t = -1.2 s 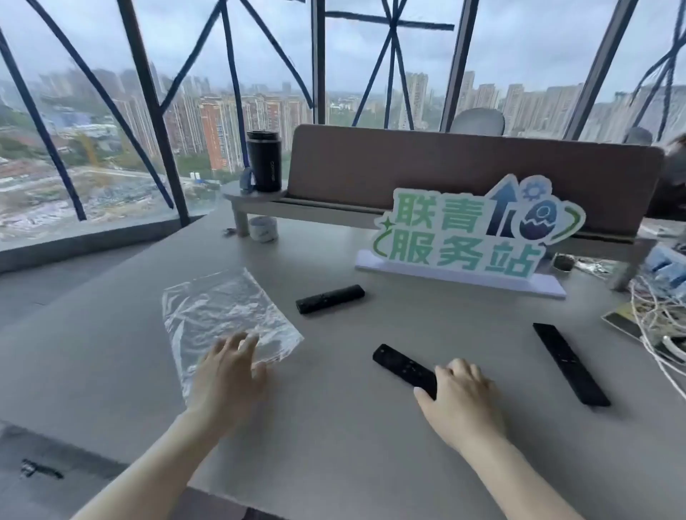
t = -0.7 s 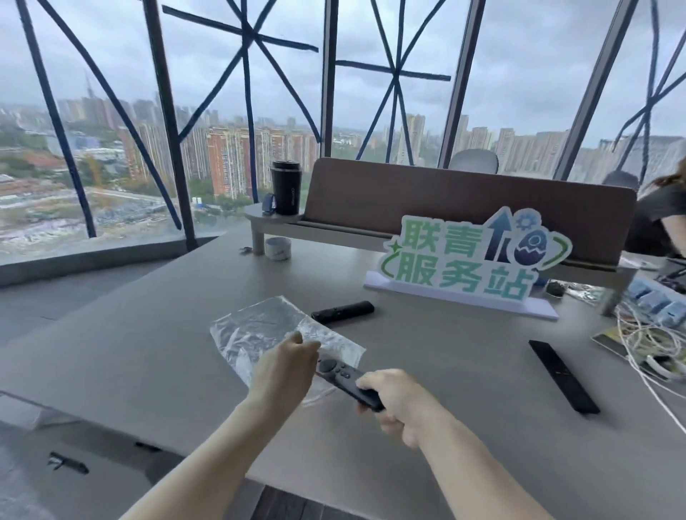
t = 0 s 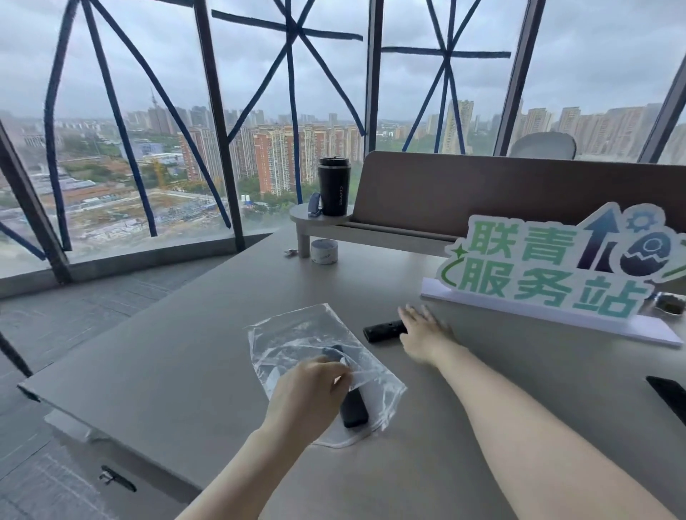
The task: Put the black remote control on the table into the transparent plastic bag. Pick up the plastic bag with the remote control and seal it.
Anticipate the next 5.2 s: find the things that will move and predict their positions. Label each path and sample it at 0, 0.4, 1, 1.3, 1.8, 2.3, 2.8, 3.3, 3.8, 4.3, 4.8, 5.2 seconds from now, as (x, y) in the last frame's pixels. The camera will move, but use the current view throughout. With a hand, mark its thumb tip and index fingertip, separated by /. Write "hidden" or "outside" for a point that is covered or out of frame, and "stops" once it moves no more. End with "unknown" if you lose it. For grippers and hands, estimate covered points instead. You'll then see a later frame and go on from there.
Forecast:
transparent plastic zip bag: (322, 367) (325, 366) (335, 383) (364, 382) (405, 397) (388, 400) (385, 406) (438, 359) (515, 443) (567, 462) (580, 450) (575, 455)
black remote control: (346, 391) (346, 391) (346, 391) (346, 391) (346, 391) (346, 391) (364, 414) (399, 413) outside outside outside outside
black remote control: (394, 329) (445, 339) (380, 417) (380, 417) (380, 417) (380, 417) (398, 399) (414, 382) outside outside outside outside
long black remote control: (672, 398) (672, 398) (672, 398) (672, 398) (624, 428) (429, 413) (428, 428) (426, 380) (516, 479) (535, 482) (528, 478) (529, 481)
left hand: (347, 369)/(340, 387) (361, 349)/(352, 372) (377, 365)/(377, 364) (425, 376)/(424, 384) (469, 388)/(472, 382) (435, 399)/(435, 392) (378, 478)/(404, 420) (363, 260)/(377, 256) (393, 297)/(393, 294) (492, 293)/(492, 298) (517, 279)/(511, 289) (498, 276)/(506, 290)
right hand: (407, 332)/(402, 307) (447, 353)/(454, 362) (425, 426)/(403, 416) (646, 430)/(657, 405) outside/(672, 447) (488, 452)/(470, 438) (489, 424)/(469, 403) (561, 297)/(529, 279) (614, 292)/(579, 278) (526, 290)/(517, 284) (541, 281)/(541, 297) (529, 279)/(533, 299)

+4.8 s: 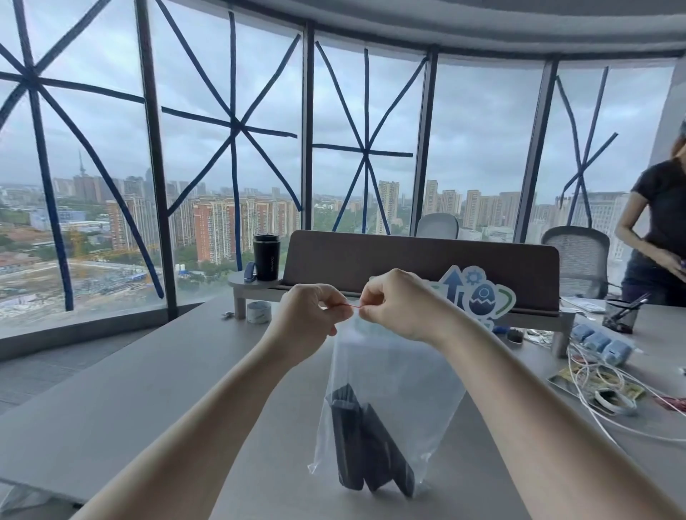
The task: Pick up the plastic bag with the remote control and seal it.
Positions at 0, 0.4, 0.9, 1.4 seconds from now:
transparent plastic zip bag: (384, 397) (380, 399) (352, 396) (339, 397)
black remote control: (347, 442) (347, 447) (314, 440) (298, 445)
black remote control: (371, 450) (371, 454) (337, 446) (324, 446)
long black remote control: (389, 449) (389, 451) (364, 454) (353, 458)
left hand: (351, 308)/(349, 313) (343, 307)/(345, 314) (302, 298)/(305, 306) (276, 292)/(280, 297)
right hand: (361, 308)/(363, 317) (354, 307)/(356, 317) (399, 316)/(407, 329) (412, 314)/(424, 328)

